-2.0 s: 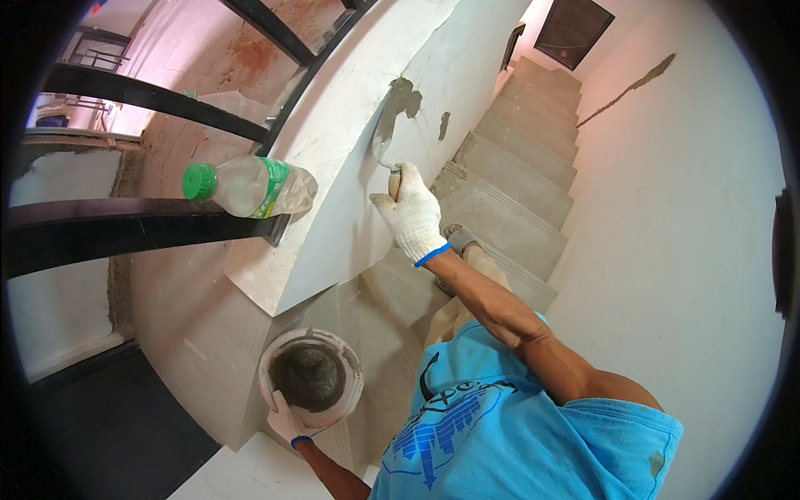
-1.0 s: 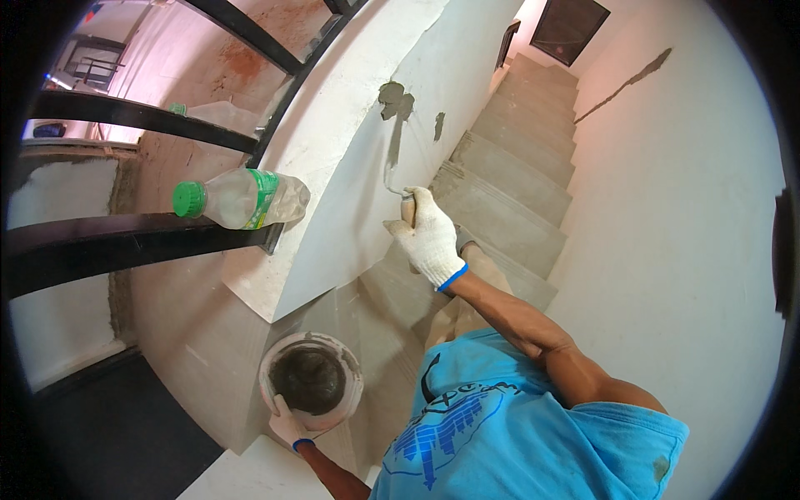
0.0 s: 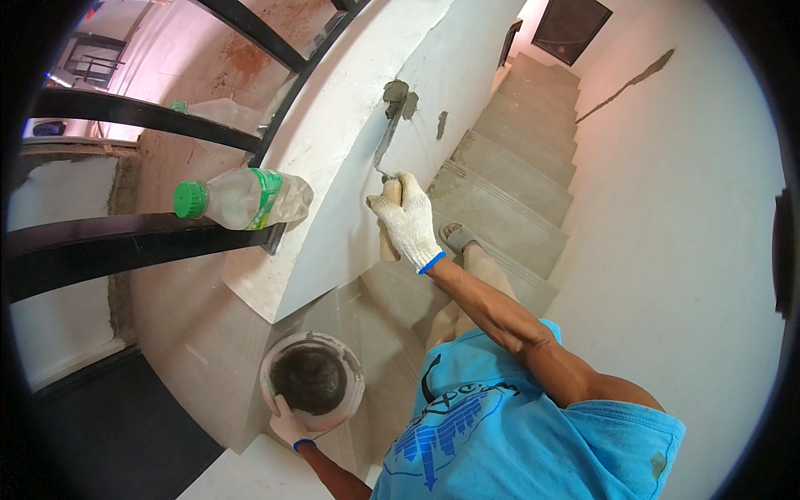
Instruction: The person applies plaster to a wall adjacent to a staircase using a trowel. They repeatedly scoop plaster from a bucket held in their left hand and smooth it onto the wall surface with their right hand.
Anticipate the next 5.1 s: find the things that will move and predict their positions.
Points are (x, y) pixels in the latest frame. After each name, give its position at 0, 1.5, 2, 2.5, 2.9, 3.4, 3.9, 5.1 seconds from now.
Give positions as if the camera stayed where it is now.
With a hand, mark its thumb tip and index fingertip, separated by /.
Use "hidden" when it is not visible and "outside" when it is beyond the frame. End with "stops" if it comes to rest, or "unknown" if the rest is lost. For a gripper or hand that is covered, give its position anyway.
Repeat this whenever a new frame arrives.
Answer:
metal trowel with wooden handle: (382, 150) (370, 143) (384, 140) (390, 142) (381, 147) (400, 150) (429, 121) (425, 125)
right hand: (372, 199)/(389, 185) (362, 206)/(386, 173) (375, 198)/(398, 171) (379, 199)/(402, 173) (374, 207)/(397, 180) (411, 196)/(427, 173) (444, 155)/(453, 142) (439, 149)/(447, 135)

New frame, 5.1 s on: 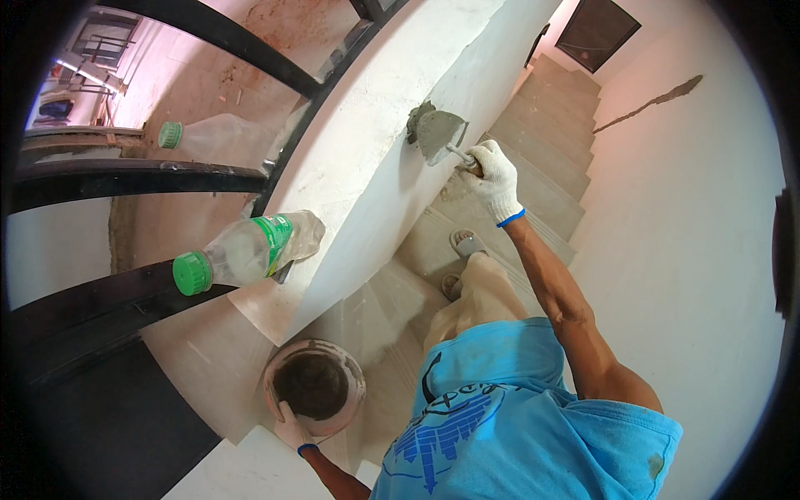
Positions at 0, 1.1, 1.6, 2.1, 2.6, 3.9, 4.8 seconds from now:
metal trowel with wooden handle: (446, 142) (451, 133) (449, 137) (440, 149) (420, 153) (409, 151) (412, 150)
right hand: (458, 169)/(468, 156) (458, 165)/(469, 152) (455, 170)/(466, 158) (444, 189)/(456, 175) (418, 201)/(432, 186) (405, 193)/(417, 185) (404, 195)/(413, 188)

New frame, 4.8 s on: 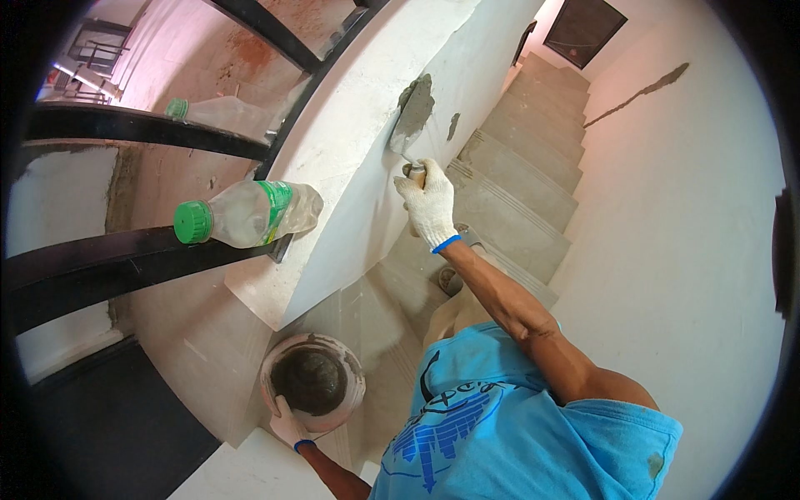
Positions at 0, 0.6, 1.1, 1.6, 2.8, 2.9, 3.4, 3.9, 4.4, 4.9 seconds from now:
metal trowel with wooden handle: (406, 136) (403, 135) (403, 142) (402, 144) (399, 148) (414, 152) (410, 147) (408, 156) (411, 155) (402, 145)
right hand: (400, 179)/(409, 174) (397, 180)/(407, 176) (393, 188)/(404, 185) (391, 190)/(402, 187) (391, 189)/(401, 188) (400, 191)/(409, 192) (400, 186)/(408, 184) (398, 194)/(405, 195) (397, 191)/(403, 192) (394, 182)/(402, 182)

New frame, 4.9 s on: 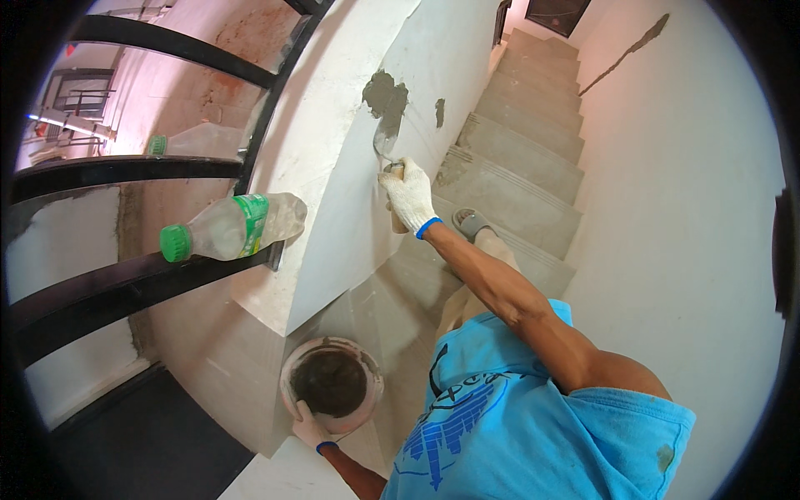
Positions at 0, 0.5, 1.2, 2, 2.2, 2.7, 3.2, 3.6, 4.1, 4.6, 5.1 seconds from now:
metal trowel with wooden handle: (386, 139) (389, 139) (403, 153) (402, 142) (398, 148) (390, 140) (389, 138) (382, 146) (377, 135) (384, 130) (393, 134)
right hand: (383, 176)/(392, 175) (387, 181)/(394, 179) (399, 188)/(405, 190) (398, 182)/(402, 183) (395, 185)/(401, 185) (387, 177)/(393, 178) (385, 182)/(393, 176) (384, 184)/(392, 179) (381, 176)/(391, 169) (387, 174)/(396, 167) (393, 174)/(401, 171)

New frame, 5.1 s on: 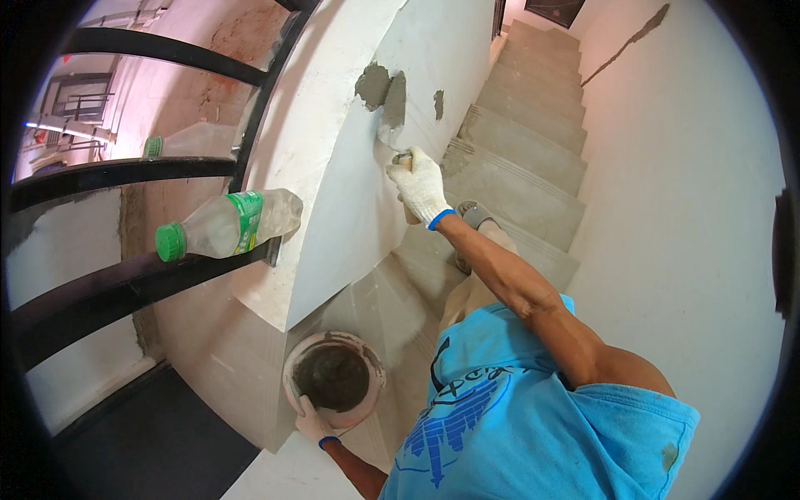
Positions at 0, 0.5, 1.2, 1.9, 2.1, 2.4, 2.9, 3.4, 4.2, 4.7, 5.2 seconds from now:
metal trowel with wooden handle: (391, 126) (403, 132) (393, 137) (400, 154) (400, 133) (386, 121) (371, 131) (367, 138) (364, 154) (372, 168) (431, 110)
right hand: (392, 167)/(400, 164) (398, 169)/(404, 171) (393, 174)/(399, 174) (400, 193)/(407, 190) (404, 179)/(414, 173) (392, 169)/(399, 163) (376, 175)/(385, 166) (371, 183)/(380, 171) (370, 200)/(380, 190) (396, 217)/(403, 198) (497, 132)/(483, 108)

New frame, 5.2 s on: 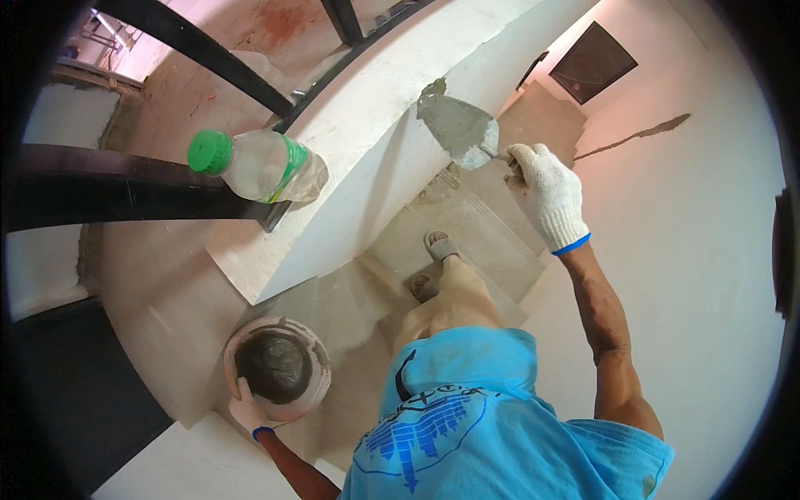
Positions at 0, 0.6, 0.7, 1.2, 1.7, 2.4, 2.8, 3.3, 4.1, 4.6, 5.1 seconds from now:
metal trowel with wooden handle: (469, 139) (470, 111) (470, 110) (475, 99) (485, 91) (501, 86) (499, 97) (493, 88) (506, 89) (497, 85) (489, 85)
right hand: (517, 179)/(515, 155) (531, 132)/(526, 120) (531, 130)/(525, 119) (541, 121)/(525, 107) (543, 113)/(539, 105) (557, 111)/(554, 103) (560, 117)/(552, 105) (558, 104)/(549, 93) (562, 120)/(555, 104) (558, 109)/(551, 95) (550, 113)/(536, 91)

